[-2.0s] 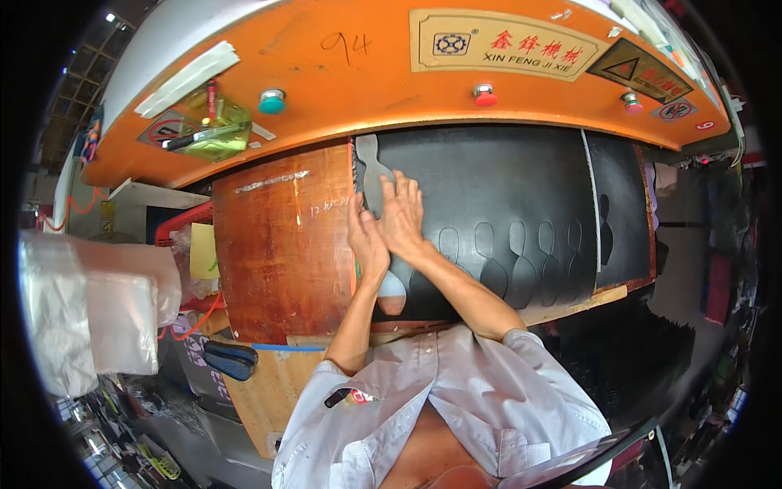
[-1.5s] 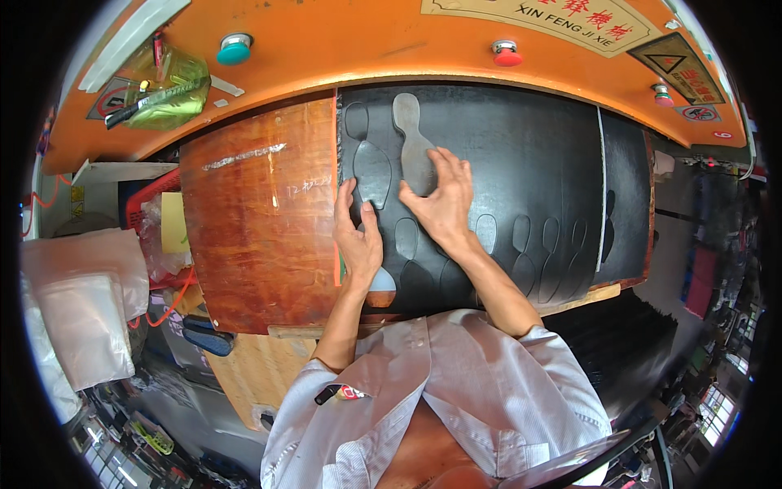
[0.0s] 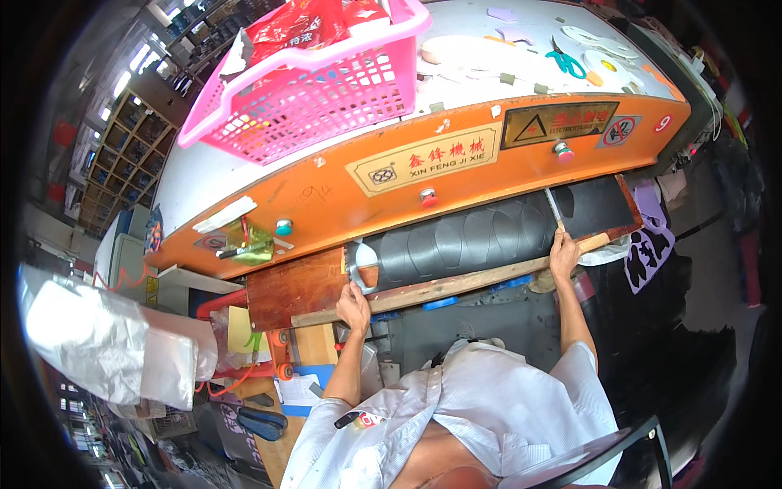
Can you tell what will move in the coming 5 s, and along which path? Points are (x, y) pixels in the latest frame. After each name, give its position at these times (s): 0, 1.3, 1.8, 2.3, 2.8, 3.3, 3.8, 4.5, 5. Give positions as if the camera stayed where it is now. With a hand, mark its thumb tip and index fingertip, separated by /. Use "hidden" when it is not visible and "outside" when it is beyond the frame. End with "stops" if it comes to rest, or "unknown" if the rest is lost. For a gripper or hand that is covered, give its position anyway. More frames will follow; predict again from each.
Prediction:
sole-shaped metal cutting die: hidden (425, 260) (418, 234) (418, 234) (418, 234) (418, 234) (436, 263) (451, 231) hidden
reddish-brown wooden sliding board: (297, 286) (310, 319) (305, 311) (298, 290) (298, 292) (304, 315) (312, 321) (305, 316) (298, 293)
black sheet stack with sole-shaped cuts: (455, 243) (450, 295) (455, 276) (452, 247) (456, 243) (454, 272) (457, 296) (460, 278) (458, 247)
left hand: (352, 281)/(357, 290) (384, 305)/(374, 290) (363, 346)/(360, 342) (353, 288)/(358, 297) (351, 280)/(356, 287) (365, 326)/(360, 318) (414, 296)/(408, 277) (408, 352)/(409, 347) (393, 296)/(393, 296)
right hand: (557, 229)/(558, 238) (430, 290)/(444, 264) (476, 228)/(481, 222) (552, 185)/(553, 190) (554, 229)/(555, 238) (558, 265)/(566, 266) (436, 283)/(448, 267) (493, 227)/(498, 222) (567, 181)/(568, 188)

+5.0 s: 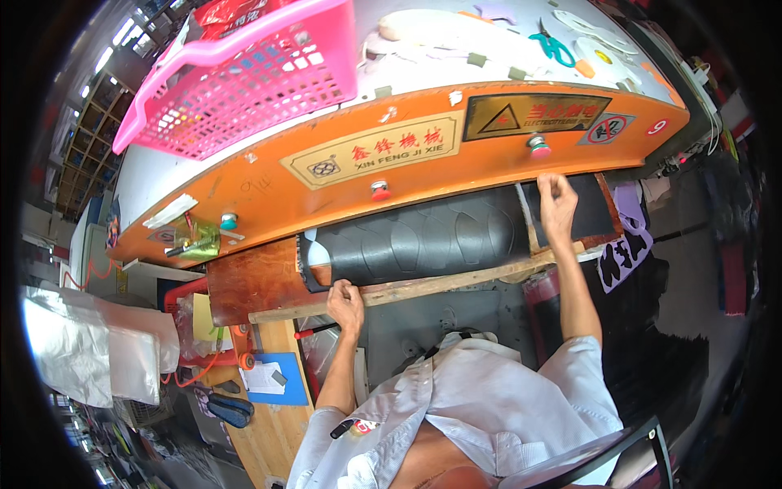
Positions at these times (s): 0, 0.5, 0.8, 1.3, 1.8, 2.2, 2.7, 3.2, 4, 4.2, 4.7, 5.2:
sole-shaped metal cutting die: hidden hidden hidden (410, 241) (439, 249) (445, 227) hidden hidden (448, 247) (458, 257) (476, 246) (487, 221)
reddish-brown wooden sliding board: (255, 281) (253, 284) (257, 293) (262, 316) (262, 316) (261, 308) (257, 291) (257, 296) (267, 325) (267, 325) (267, 325) (266, 309)
black sheet stack with sole-shaped cuts: (418, 238) (418, 236) (420, 246) (420, 286) (420, 286) (425, 276) (422, 251) (426, 248) (434, 294) (434, 294) (434, 294) (429, 268)
left hand: (348, 286)/(349, 286) (347, 278)/(348, 278) (351, 295)/(355, 294) (390, 277)/(387, 256) (391, 302)/(388, 286) (391, 357)/(393, 354) (378, 297)/(380, 297) (377, 287)/(377, 287) (420, 292)/(419, 271) (434, 291)/(429, 267) (412, 344)/(414, 336) (402, 321)/(404, 318)
right hand: (541, 176)/(542, 183) (524, 232)/(524, 242) (528, 248)/(528, 256) (407, 271)/(428, 240) (440, 278)/(455, 252) (486, 231)/(492, 225) (541, 187)/(542, 191) (532, 247)/(531, 251) (443, 276)/(463, 249) (457, 282)/(468, 261) (470, 277)/(486, 253) (546, 172)/(547, 178)

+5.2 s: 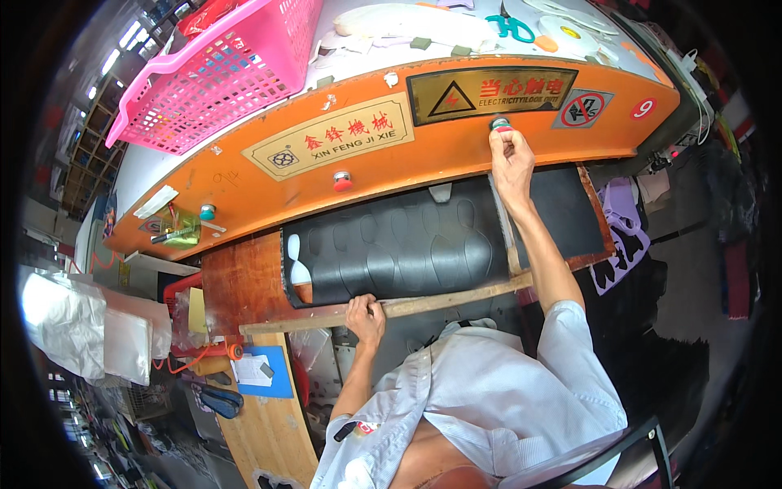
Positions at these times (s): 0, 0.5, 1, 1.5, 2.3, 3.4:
sole-shaped metal cutting die: (440, 191) (440, 198) (441, 205) (441, 212) (472, 198) hidden
reddish-brown wooden sliding board: (244, 285) (235, 262) (239, 275) (245, 291) (245, 291) (235, 256)
black sheet stack with sole-shaped cuts: (396, 247) (395, 218) (395, 226) (402, 264) (402, 264) (384, 210)
left hand: (369, 300)/(372, 297) (358, 258)/(360, 259) (365, 272)/(365, 272) (411, 260)/(409, 239) (376, 327)/(378, 323) (358, 244)/(359, 246)
right hand: (496, 138)/(499, 145) (505, 215)/(507, 220) (505, 239)/(507, 245) (438, 250)/(458, 221) (474, 233)/(488, 212) (482, 206)/(487, 210)

